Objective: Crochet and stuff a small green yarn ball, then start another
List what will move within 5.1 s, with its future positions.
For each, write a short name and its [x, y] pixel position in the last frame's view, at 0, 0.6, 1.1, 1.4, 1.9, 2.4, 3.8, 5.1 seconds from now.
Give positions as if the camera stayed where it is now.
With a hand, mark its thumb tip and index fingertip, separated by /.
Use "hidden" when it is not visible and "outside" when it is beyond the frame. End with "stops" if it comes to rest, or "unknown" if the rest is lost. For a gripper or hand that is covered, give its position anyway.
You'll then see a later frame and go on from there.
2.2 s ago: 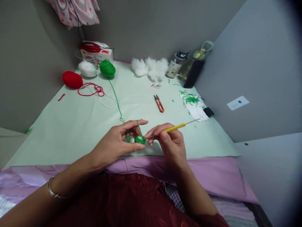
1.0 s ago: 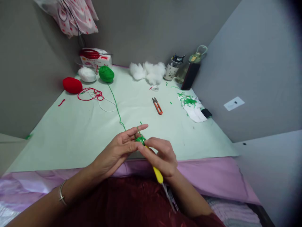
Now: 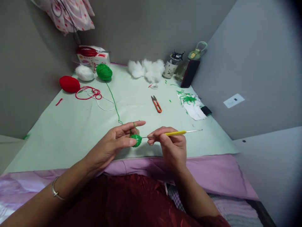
yellow-handled crochet hook: [174, 134] [172, 133] [165, 139] [166, 139] [161, 135] [164, 130] [159, 181] [157, 164]
small green crocheted ball: [136, 140] [133, 142] [140, 141] [140, 146] [135, 143] [135, 144] [136, 139] [136, 135]
left hand: [139, 140]/[144, 122] [136, 135]/[147, 129] [145, 147]/[145, 124] [147, 151]/[147, 130] [145, 149]/[140, 119] [144, 150]/[141, 121] [141, 142]/[142, 120] [141, 138]/[136, 118]
right hand: [159, 135]/[155, 135] [160, 134]/[156, 135] [148, 138]/[142, 138] [148, 138]/[143, 138] [145, 139]/[141, 138] [152, 134]/[148, 135] [144, 154]/[136, 152] [144, 146]/[139, 140]

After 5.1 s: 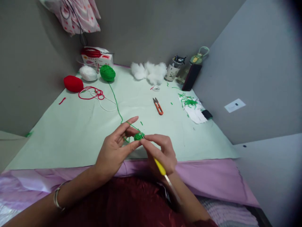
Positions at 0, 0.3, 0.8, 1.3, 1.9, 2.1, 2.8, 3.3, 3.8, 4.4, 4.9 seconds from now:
yellow-handled crochet hook: [159, 166] [169, 165] [178, 157] [175, 141] [171, 145] [172, 140] [167, 135] [168, 131] [173, 146] [171, 131] [174, 137]
small green crocheted ball: [139, 137] [139, 140] [134, 139] [132, 144] [142, 143] [142, 144] [138, 141] [136, 142] [136, 142] [139, 143] [139, 144]
left hand: [144, 140]/[139, 119] [144, 140]/[146, 125] [141, 144]/[141, 121] [136, 140]/[147, 132] [144, 146]/[148, 129] [145, 148]/[147, 129] [145, 146]/[141, 117] [145, 144]/[142, 121] [145, 144]/[141, 120] [146, 147]/[143, 121] [146, 148]/[145, 123]
right hand: [146, 148]/[142, 142] [150, 148]/[146, 143] [156, 148]/[152, 144] [160, 141]/[157, 140] [153, 142]/[148, 140] [154, 139]/[149, 138] [151, 136]/[149, 136] [155, 135]/[150, 137] [153, 142]/[148, 142] [159, 134]/[155, 137] [157, 140]/[152, 142]

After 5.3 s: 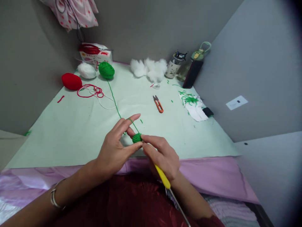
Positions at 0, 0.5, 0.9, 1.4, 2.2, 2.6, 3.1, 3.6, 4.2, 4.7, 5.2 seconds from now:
yellow-handled crochet hook: [162, 175] [171, 181] [168, 174] [161, 178] [174, 173] [179, 148] [176, 135] [175, 137] [171, 141] [166, 134] [159, 128]
small green crocheted ball: [137, 138] [141, 138] [143, 138] [143, 139] [140, 140] [137, 138] [135, 144] [142, 140] [140, 141] [140, 138] [135, 131]
left hand: [141, 139]/[141, 116] [144, 138]/[141, 117] [145, 141]/[140, 116] [147, 138]/[147, 120] [148, 144]/[139, 113] [141, 138]/[143, 118] [141, 133]/[150, 128] [144, 141]/[148, 122] [147, 148]/[145, 119] [143, 141]/[144, 117] [141, 135]/[137, 108]
right hand: [146, 151]/[139, 144] [150, 156]/[144, 150] [151, 155]/[147, 148] [144, 152]/[138, 149] [153, 154]/[148, 149] [161, 144]/[156, 141] [161, 137]/[157, 137] [155, 135]/[152, 135] [147, 138]/[143, 136] [145, 134]/[142, 132] [143, 129]/[139, 127]

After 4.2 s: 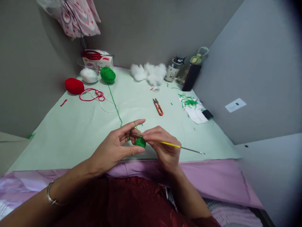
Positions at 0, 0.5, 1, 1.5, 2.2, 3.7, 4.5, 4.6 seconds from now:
yellow-handled crochet hook: [169, 144] [165, 136] [158, 130] [163, 131] [162, 135] [173, 144] [171, 145] [167, 161]
small green crocheted ball: [140, 143] [140, 141] [135, 133] [135, 133] [136, 135] [134, 134] [133, 133] [136, 135]
left hand: [146, 150]/[145, 122] [143, 143]/[144, 120] [141, 137]/[137, 111] [140, 137]/[134, 107] [140, 139]/[135, 105] [139, 135]/[135, 110] stops
right hand: [147, 140]/[143, 139] [145, 137]/[142, 135] [142, 132]/[139, 130] [148, 129]/[143, 128] [146, 132]/[142, 131] [154, 138]/[144, 139] [148, 139]/[138, 140] [148, 142]/[140, 140]

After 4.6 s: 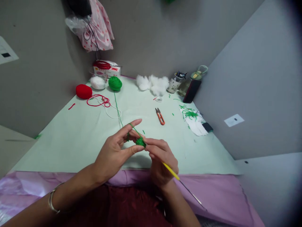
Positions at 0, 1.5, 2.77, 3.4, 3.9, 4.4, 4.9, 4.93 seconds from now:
yellow-handled crochet hook: [171, 170] [173, 149] [170, 142] [170, 141] [149, 158] [184, 139] [176, 143] [176, 143]
left hand: [144, 145]/[139, 119] [145, 143]/[149, 131] [145, 140]/[147, 127] [148, 144]/[149, 128] [151, 130]/[150, 120] [143, 128]/[142, 118] [142, 127]/[141, 125] [142, 127]/[141, 125]
right hand: [153, 151]/[146, 148] [157, 142]/[151, 141] [155, 137]/[151, 137] [155, 136]/[149, 136] [147, 140]/[139, 134] [169, 133]/[162, 133] [157, 137]/[151, 135] [157, 137]/[151, 136]

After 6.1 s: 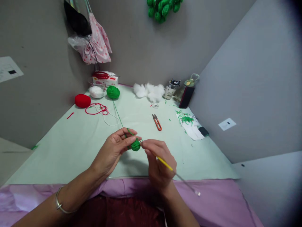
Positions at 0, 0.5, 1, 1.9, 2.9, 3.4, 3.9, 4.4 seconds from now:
yellow-handled crochet hook: [165, 164] [156, 171] [162, 161] [165, 162] [173, 148] [171, 146] [176, 146] [154, 163]
small green crocheted ball: [136, 145] [135, 145] [139, 148] [138, 150] [136, 150] [140, 153] [137, 150] [139, 154]
left hand: [139, 136]/[136, 134] [139, 135]/[138, 133] [142, 141]/[142, 132] [142, 141]/[142, 128] [140, 140]/[141, 131] [142, 143]/[143, 129] [143, 140]/[145, 132] [143, 139]/[144, 130]
right hand: [147, 150]/[141, 145] [142, 151]/[137, 146] [147, 145]/[142, 142] [147, 147]/[143, 143] [158, 143]/[152, 143] [158, 141]/[152, 143] [159, 142]/[153, 140] [148, 146]/[143, 141]

